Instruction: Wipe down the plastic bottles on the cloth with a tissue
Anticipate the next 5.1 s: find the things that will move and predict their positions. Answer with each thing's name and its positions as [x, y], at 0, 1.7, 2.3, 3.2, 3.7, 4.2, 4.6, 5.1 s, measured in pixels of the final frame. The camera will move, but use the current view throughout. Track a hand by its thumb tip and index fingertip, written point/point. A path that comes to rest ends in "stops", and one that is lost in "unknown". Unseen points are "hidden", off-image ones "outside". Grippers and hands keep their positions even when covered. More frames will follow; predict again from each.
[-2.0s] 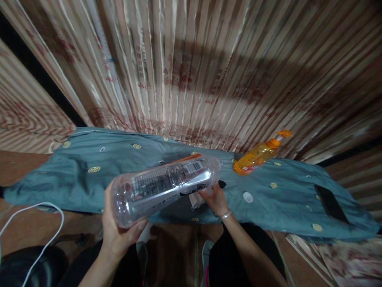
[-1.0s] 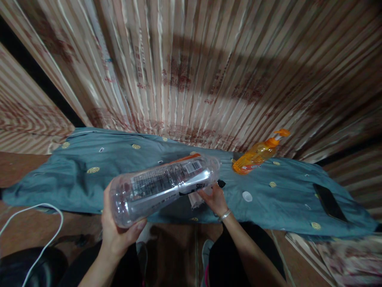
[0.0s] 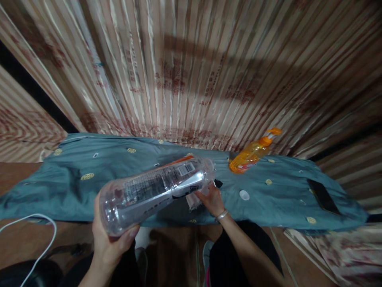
clear plastic bottle with silver and orange label: hidden [154, 197] [154, 197] [155, 196] [155, 195] [157, 194] [158, 193] [160, 192]

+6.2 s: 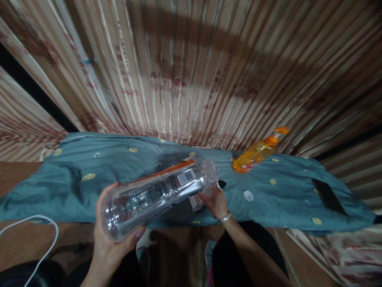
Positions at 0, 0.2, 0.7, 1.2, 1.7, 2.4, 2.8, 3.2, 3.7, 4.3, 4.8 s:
left hand: [148, 222]/[116, 185] [147, 220]/[114, 182] [148, 216]/[112, 180] [149, 216]/[113, 182] [150, 217]/[112, 184] [146, 216]/[109, 187] [146, 216]/[112, 187] [143, 219]/[109, 186] [140, 213]/[110, 183] [140, 216]/[110, 184] [145, 215]/[110, 185]

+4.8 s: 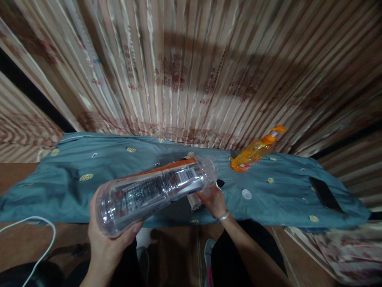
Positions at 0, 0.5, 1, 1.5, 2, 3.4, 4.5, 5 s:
left hand: [143, 214]/[108, 184] [141, 212]/[114, 187] [140, 215]/[112, 188] [142, 212]/[115, 186] [143, 213]/[116, 186] [140, 213]/[109, 184] [138, 213]/[108, 185] [139, 212]/[105, 183]

